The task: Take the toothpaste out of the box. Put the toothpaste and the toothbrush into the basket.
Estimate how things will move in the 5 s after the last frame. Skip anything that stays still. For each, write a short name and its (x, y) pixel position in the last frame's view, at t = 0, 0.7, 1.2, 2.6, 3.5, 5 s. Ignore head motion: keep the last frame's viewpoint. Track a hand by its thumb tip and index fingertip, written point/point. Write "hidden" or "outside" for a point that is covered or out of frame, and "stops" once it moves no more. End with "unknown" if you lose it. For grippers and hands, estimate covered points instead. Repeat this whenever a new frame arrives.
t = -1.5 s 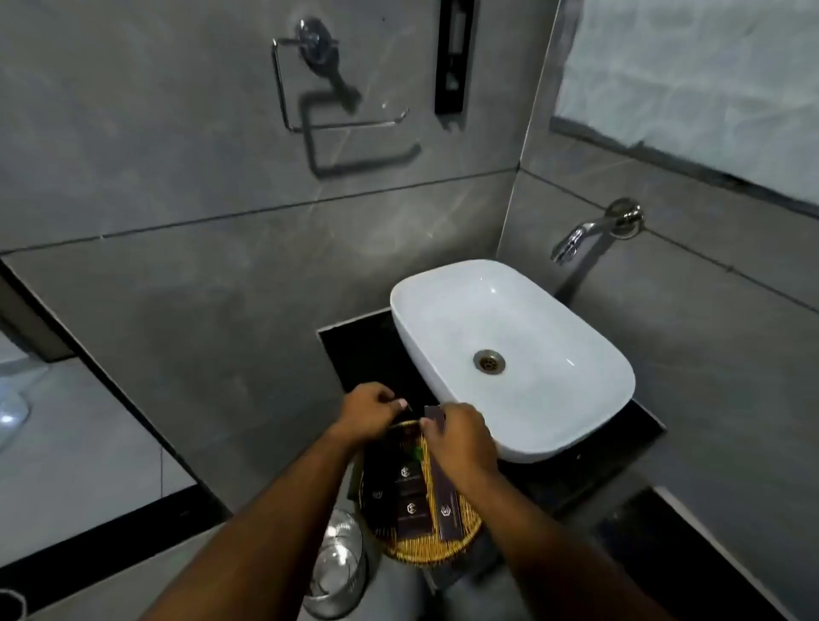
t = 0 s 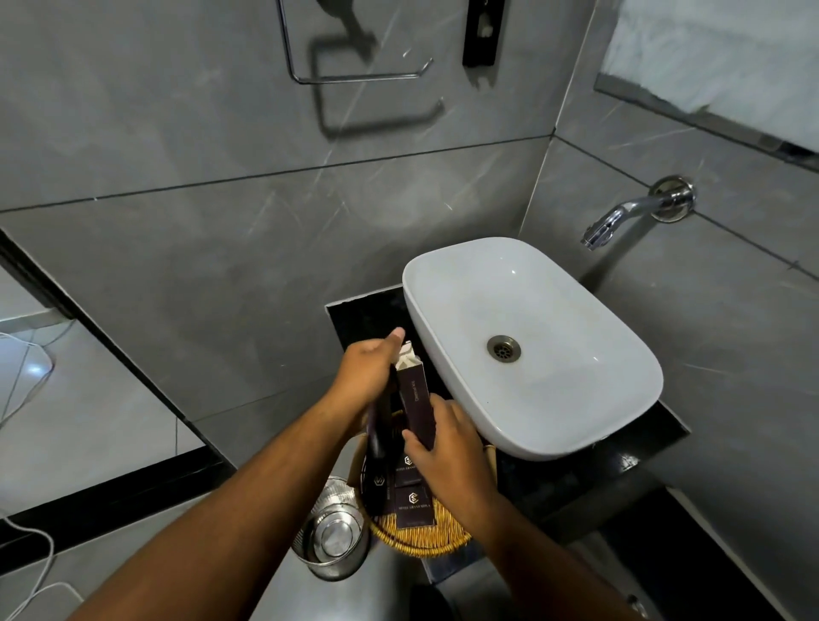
long brown dental kit box: (416, 403) (410, 420) (399, 416) (401, 391) (293, 396) hidden
white toothbrush: hidden hidden hidden hidden (397, 398) (426, 455)
long brown toiletry box: (379, 446) (378, 471) stops
left hand: (405, 327)/(403, 352) (416, 398)/(414, 398) (418, 401)/(416, 387) (403, 411)/(387, 394) (293, 413)/(288, 396) (428, 474)/(422, 468)
right hand: (403, 427)/(421, 393) (428, 346)/(430, 337) (449, 369)/(439, 363) (431, 407)/(414, 404) (448, 390)/(446, 388) (454, 360)/(452, 346)

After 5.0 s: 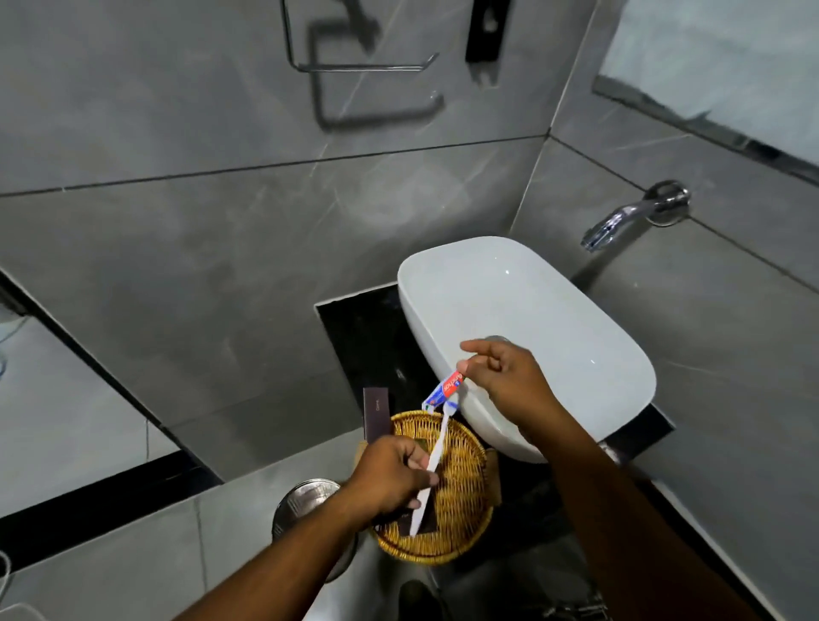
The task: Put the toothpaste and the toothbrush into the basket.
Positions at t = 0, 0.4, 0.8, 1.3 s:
small red and blue toothpaste tube: (444, 389) (477, 418) (468, 456) (460, 485)
left hand: (435, 482)/(430, 476) (440, 458)/(440, 468) (428, 446)/(435, 458) (444, 483)/(450, 485)
right hand: (462, 366)/(459, 351) (485, 384)/(485, 386) (463, 423)/(467, 424) (456, 447)/(461, 448)

